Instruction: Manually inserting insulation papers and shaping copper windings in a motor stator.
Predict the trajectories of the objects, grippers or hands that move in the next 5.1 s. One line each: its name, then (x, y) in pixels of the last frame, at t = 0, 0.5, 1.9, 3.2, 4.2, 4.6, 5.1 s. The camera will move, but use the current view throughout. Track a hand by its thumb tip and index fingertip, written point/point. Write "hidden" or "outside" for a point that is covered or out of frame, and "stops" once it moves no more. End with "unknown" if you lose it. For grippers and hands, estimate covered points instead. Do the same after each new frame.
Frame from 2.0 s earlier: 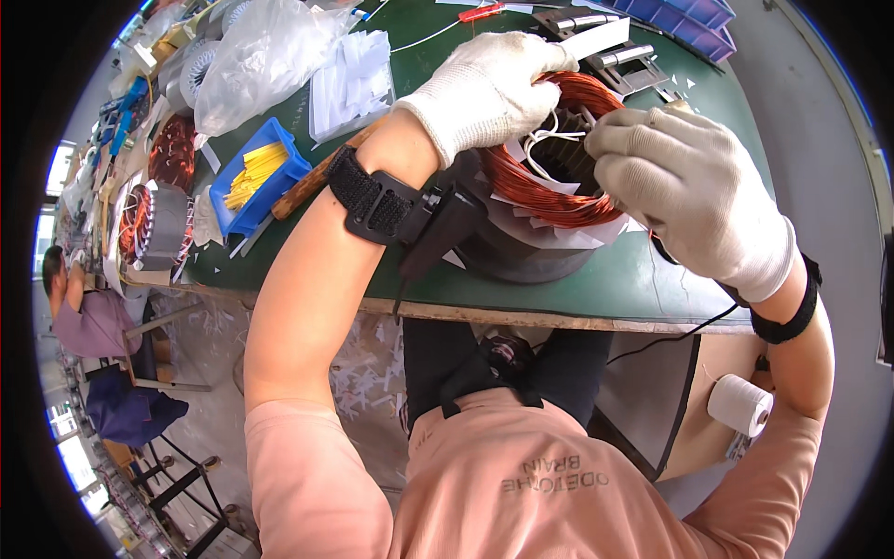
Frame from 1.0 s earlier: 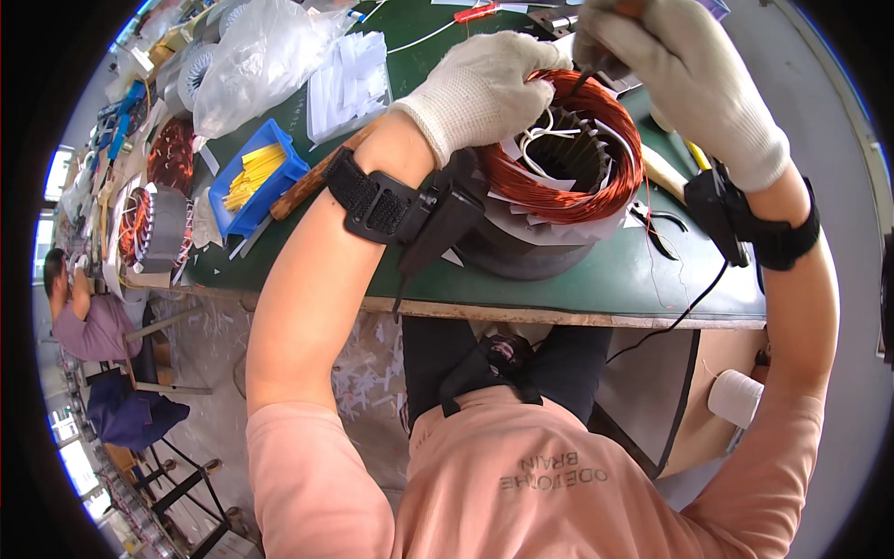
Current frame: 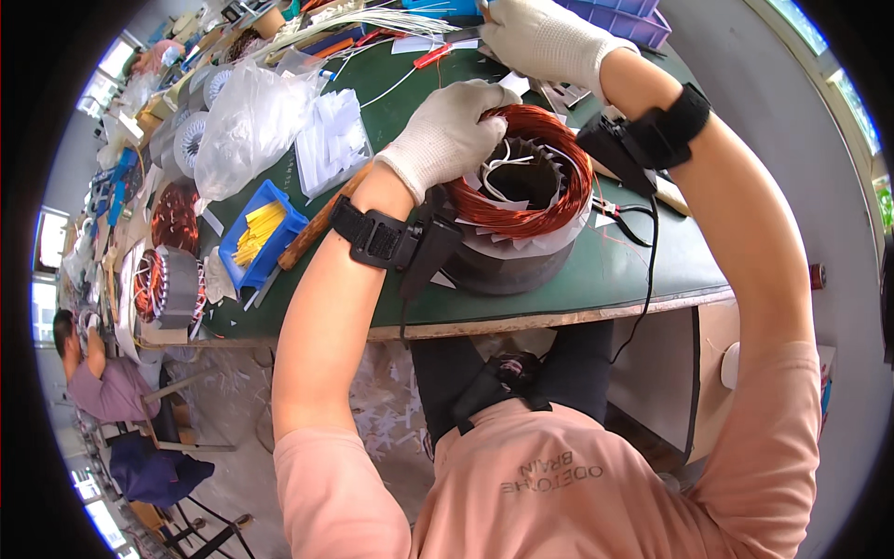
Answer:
stator with copper windings: (517, 189) (502, 184) (505, 175) (501, 188) (511, 195) (511, 193) (503, 195)
white insulation paper strip: (514, 84) (487, 37) hidden (588, 180) (578, 142) hidden hidden
flat metal tool with orange-brown handle: (632, 193) (628, 220) (659, 216) stops
left hand: (496, 121)/(510, 103) (467, 109)/(475, 90) (497, 219)/(507, 188) (483, 146)/(494, 116) (491, 119)/(513, 108) (494, 116)/(520, 105) (488, 121)/(513, 106)
right hand: (498, 58)/(504, 46) (673, 208)/(662, 206) (528, 293)/(536, 278) (591, 185)/(590, 177) (597, 160)/(577, 138) (600, 160)/(576, 130) (599, 148)/(568, 128)

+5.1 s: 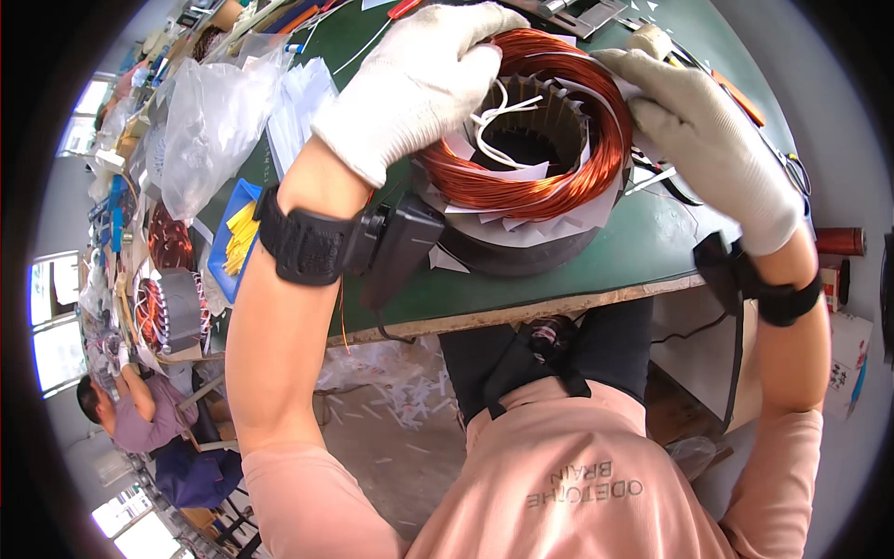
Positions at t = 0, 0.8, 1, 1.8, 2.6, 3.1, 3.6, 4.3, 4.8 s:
stator with copper windings: (525, 147) (521, 144) (517, 146) (507, 139) (523, 136) (523, 136) (529, 135) (524, 137) (520, 138)
white insulation paper strip: hidden (641, 103) (637, 97) hidden (628, 74) stops
red and black pliers: (657, 170) (657, 170) (657, 170) (657, 170) (666, 191) (660, 190) (655, 198) (780, 173) (650, 124)
left hand: (491, 52)/(523, 31) (519, 44)/(511, 48) (503, 37)/(500, 39) (478, 54)/(506, 30) (509, 28)/(502, 31) (513, 29)/(503, 34) (512, 34)/(504, 33) (511, 57)/(488, 56) (499, 54)/(484, 49)
right hand: (649, 84)/(603, 57) (564, 31)/(584, 60) (541, 34)/(567, 51) (554, 33)/(568, 52) (683, 200)/(672, 187) (685, 169)/(679, 160) (680, 196)/(672, 189) (802, 173)/(788, 151) (668, 165)/(669, 144)

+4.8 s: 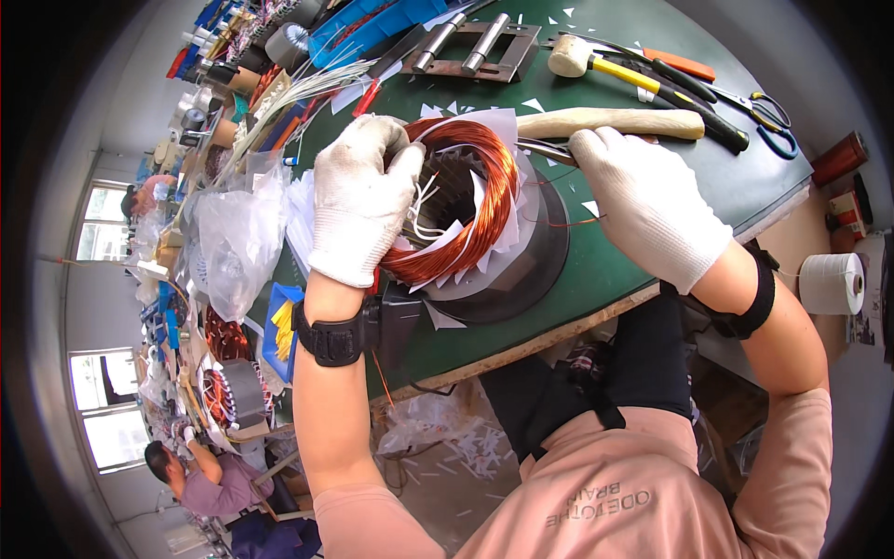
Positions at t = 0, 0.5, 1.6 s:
red and black pliers: (555, 151) (554, 179) (695, 106)
left hand: (413, 150)/(402, 149) (420, 154)/(415, 151) (487, 218)/(482, 187)
right hand: (599, 176)/(591, 157) (599, 197)/(600, 191) (732, 130)/(719, 118)

